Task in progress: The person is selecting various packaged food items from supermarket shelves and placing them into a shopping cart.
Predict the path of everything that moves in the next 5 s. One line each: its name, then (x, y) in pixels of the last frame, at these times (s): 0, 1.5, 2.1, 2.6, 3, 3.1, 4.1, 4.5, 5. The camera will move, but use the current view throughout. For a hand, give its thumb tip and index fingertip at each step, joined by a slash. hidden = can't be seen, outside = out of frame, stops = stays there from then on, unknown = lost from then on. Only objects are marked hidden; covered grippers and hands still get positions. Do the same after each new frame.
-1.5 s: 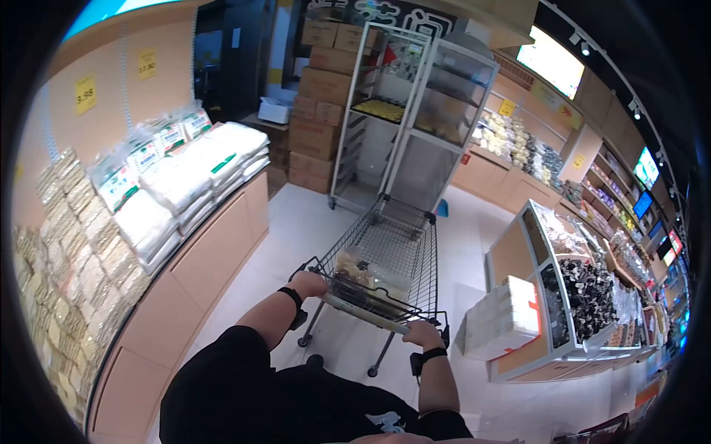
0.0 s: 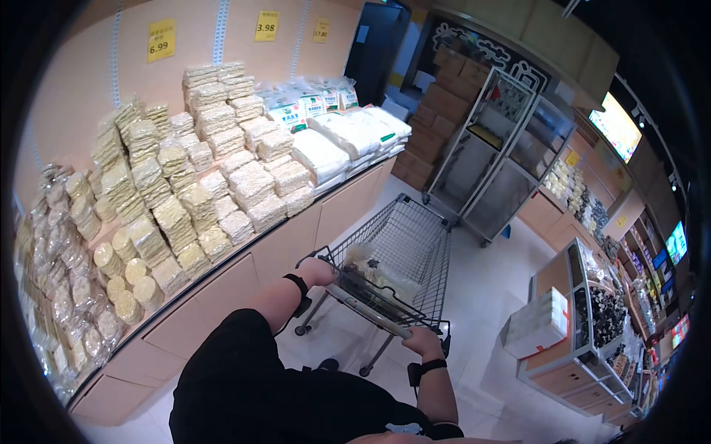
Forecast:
wire shopping cart: (391, 266) (319, 282) (302, 281) (297, 276) (290, 275) (305, 277) (306, 262) stops
left hand: (333, 276)/(325, 277) (214, 287)/(211, 291) (196, 277)/(194, 280) (191, 270)/(190, 273) (183, 265)/(184, 265) (157, 239)/(160, 240) (135, 238)/(140, 241) (139, 242)/(140, 241) (118, 241)/(120, 232)
right hand: (405, 342)/(408, 334) (279, 378)/(288, 375) (250, 370)/(261, 365) (240, 362)/(251, 357) (227, 351)/(239, 351) (240, 357)/(250, 357) (143, 236)/(154, 232) (144, 234)/(154, 232) (137, 234)/(144, 228)

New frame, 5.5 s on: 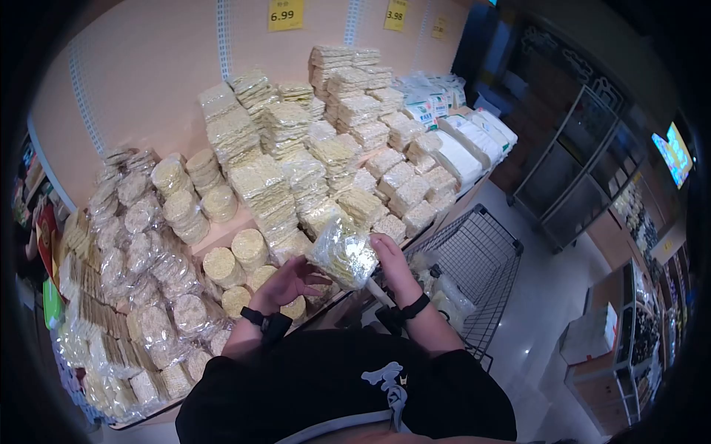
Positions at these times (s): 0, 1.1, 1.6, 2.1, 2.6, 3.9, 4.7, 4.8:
pack of square yellow noodle cakes: (344, 253) (456, 305) (450, 302) (453, 302) (455, 300) (478, 311) (481, 314) (484, 313)
left hand: (295, 255)/(321, 255) (438, 287)/(442, 298) (431, 285)/(438, 295) (440, 284)/(445, 283) (437, 285)/(444, 291) (457, 301)/(463, 307) stops
right hand: (374, 241)/(368, 237) (482, 307)/(468, 297) (477, 306)/(460, 298) (479, 304)/(460, 296) (485, 303)/(465, 296) (495, 314)/(481, 311) stops

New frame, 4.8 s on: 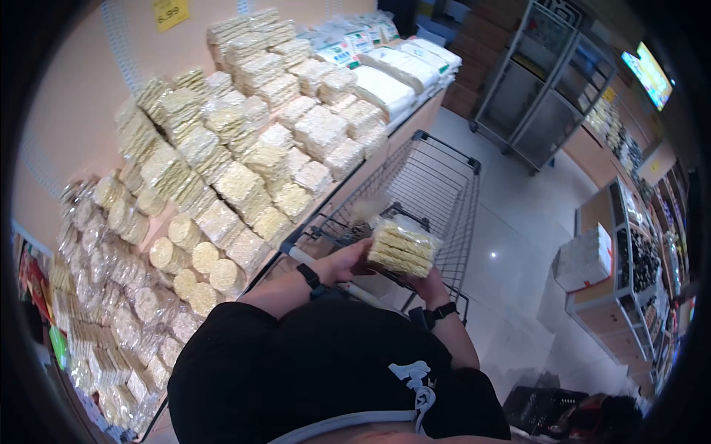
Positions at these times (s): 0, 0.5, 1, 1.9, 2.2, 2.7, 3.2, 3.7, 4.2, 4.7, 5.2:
pack of square yellow noodle cakes: (402, 248) (388, 242) (389, 243) (396, 240) (397, 240) (393, 244) (388, 247) (387, 244) (379, 245) (393, 214) (387, 206)
left hand: (366, 238)/(379, 244) (363, 233)/(378, 246) (367, 237)/(380, 245) (370, 238)/(381, 248) (370, 240)/(381, 246) (367, 235)/(382, 245) (361, 232)/(380, 245) (359, 228)/(379, 238) (351, 228)/(371, 236) (375, 179)/(390, 189) (362, 184)/(376, 197)
right hand: (422, 249)/(407, 246) (418, 246)/(405, 235) (421, 244)/(407, 234) (423, 242)/(407, 235) (423, 242)/(407, 236) (422, 244)/(405, 237) (421, 248)/(403, 238) (418, 250)/(405, 235) (408, 249)/(403, 239) (418, 217)/(427, 199) (405, 204)/(402, 204)

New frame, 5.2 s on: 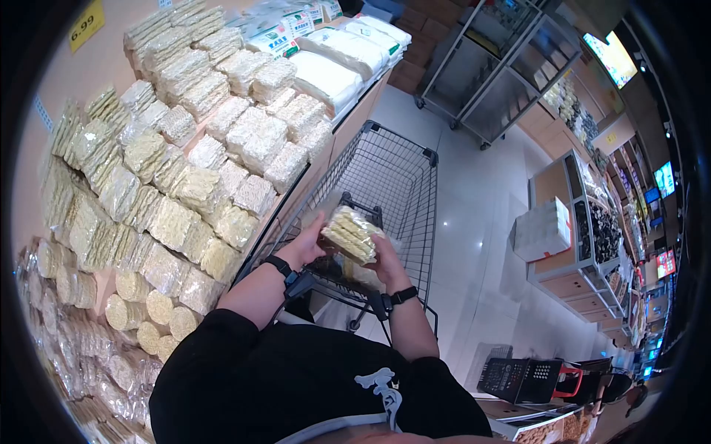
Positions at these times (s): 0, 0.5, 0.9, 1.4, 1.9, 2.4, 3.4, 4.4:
pack of square yellow noodle cakes: (352, 234) (367, 230) (347, 207) (337, 193) (331, 201) (329, 204) (325, 206) (320, 208)
left hand: (321, 212)/(338, 222) (335, 220)/(340, 225) (321, 211)/(320, 208) (308, 197)/(301, 193) (314, 204)/(314, 203) (319, 208)/(320, 212) stops
right hand: (374, 234)/(368, 230) (382, 226)/(377, 228) (353, 201)/(363, 192) (349, 179)/(339, 184) (331, 193)/(342, 210) (326, 194)/(326, 206) (331, 206)/(338, 218) (313, 206)/(325, 190)

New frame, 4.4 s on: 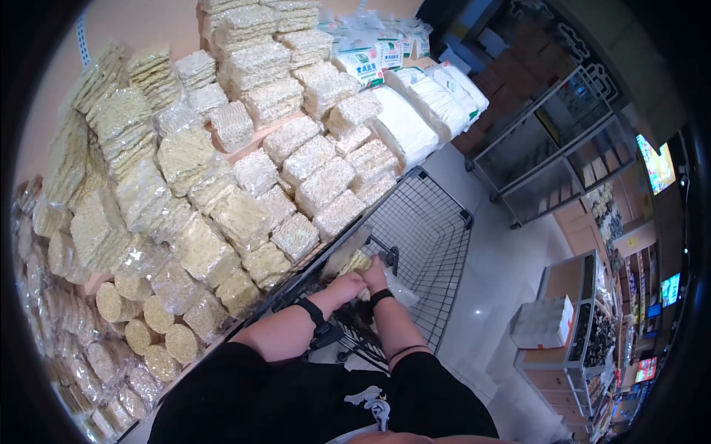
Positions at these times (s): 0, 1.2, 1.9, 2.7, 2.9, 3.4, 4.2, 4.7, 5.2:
wire shopping cart: (402, 258) (399, 264) (389, 299) (371, 318) (369, 312) (353, 338) (335, 359) (324, 384) (297, 403)
left hand: (366, 283)/(363, 288) (374, 272)/(375, 270) (307, 363)/(299, 354) (255, 402)/(265, 393) (145, 386)/(144, 368) (116, 380)/(99, 357) (118, 412)/(102, 391) outside (109, 438)/(95, 426)
right hand: (355, 270)/(372, 255) (421, 379)/(430, 361) (404, 404)/(406, 402) (393, 422)/(399, 420) (356, 427)/(364, 424) (250, 405)/(268, 402) (227, 424)/(245, 420) outside outside

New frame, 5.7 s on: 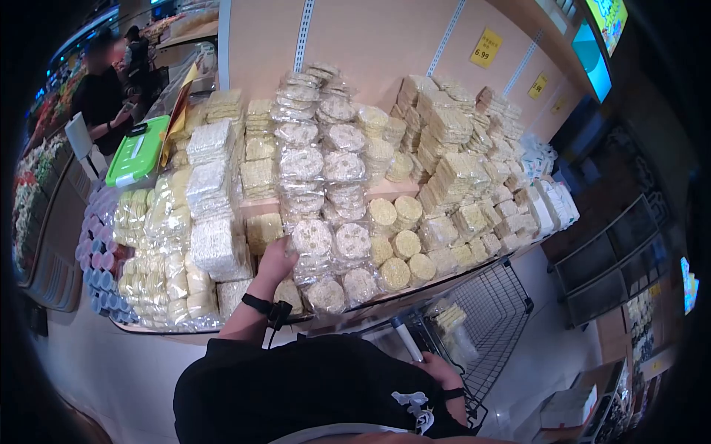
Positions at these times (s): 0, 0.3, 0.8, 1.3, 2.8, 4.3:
pack of round pale noodle cakes: (311, 240) (311, 240) (315, 241) (314, 239) (388, 252) (448, 313)
pack of round pale noodle cakes: (352, 241) (352, 241) (352, 241) (351, 241) (501, 361) (480, 386)
left hand: (296, 254)/(289, 237) (308, 243)/(300, 222) (316, 243)/(312, 217) (320, 247)/(317, 214) (378, 250)/(392, 245) (439, 311)/(442, 315)
right hand: (410, 363)/(419, 364) (405, 306)/(405, 303) (357, 246)/(363, 250) (354, 244)/(367, 247) (507, 374)/(505, 361) (488, 397)/(482, 385)

